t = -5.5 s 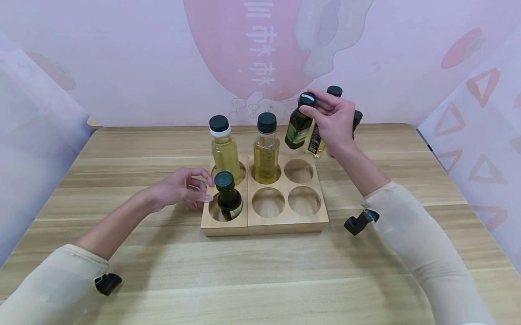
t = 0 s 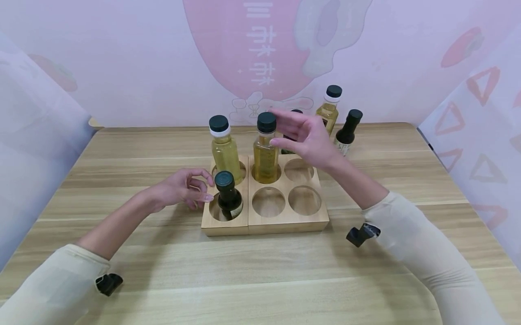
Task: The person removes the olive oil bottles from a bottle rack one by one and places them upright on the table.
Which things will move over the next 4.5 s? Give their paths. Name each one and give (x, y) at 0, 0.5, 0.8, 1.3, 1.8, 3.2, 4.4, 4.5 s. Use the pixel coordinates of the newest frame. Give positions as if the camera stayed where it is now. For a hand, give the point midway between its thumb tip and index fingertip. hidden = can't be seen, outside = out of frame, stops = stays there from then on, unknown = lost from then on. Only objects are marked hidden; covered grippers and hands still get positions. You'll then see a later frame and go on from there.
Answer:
tall clear bottle of golden oil: (265, 152) (265, 152) (266, 151) (267, 150) (267, 150) (271, 147) (272, 142) (273, 140)
right hand: (262, 127) (256, 131) (254, 130) (254, 129) (255, 129) (260, 119) (264, 111) (265, 110)

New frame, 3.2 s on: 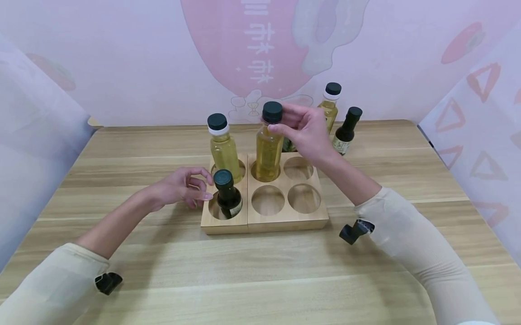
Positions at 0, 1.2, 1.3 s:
right hand: (258, 117) (262, 109) (263, 108)

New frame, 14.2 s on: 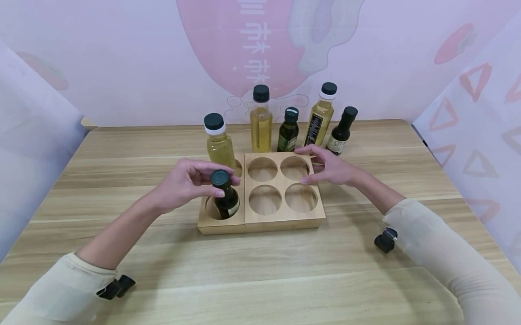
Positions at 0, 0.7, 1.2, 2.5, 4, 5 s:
small dark bottle with cream label: (225, 197) (225, 196) (222, 190) (203, 172) (183, 148) (193, 133)
left hand: (222, 185) (221, 183) (217, 173) (192, 152) (172, 124) (186, 111)

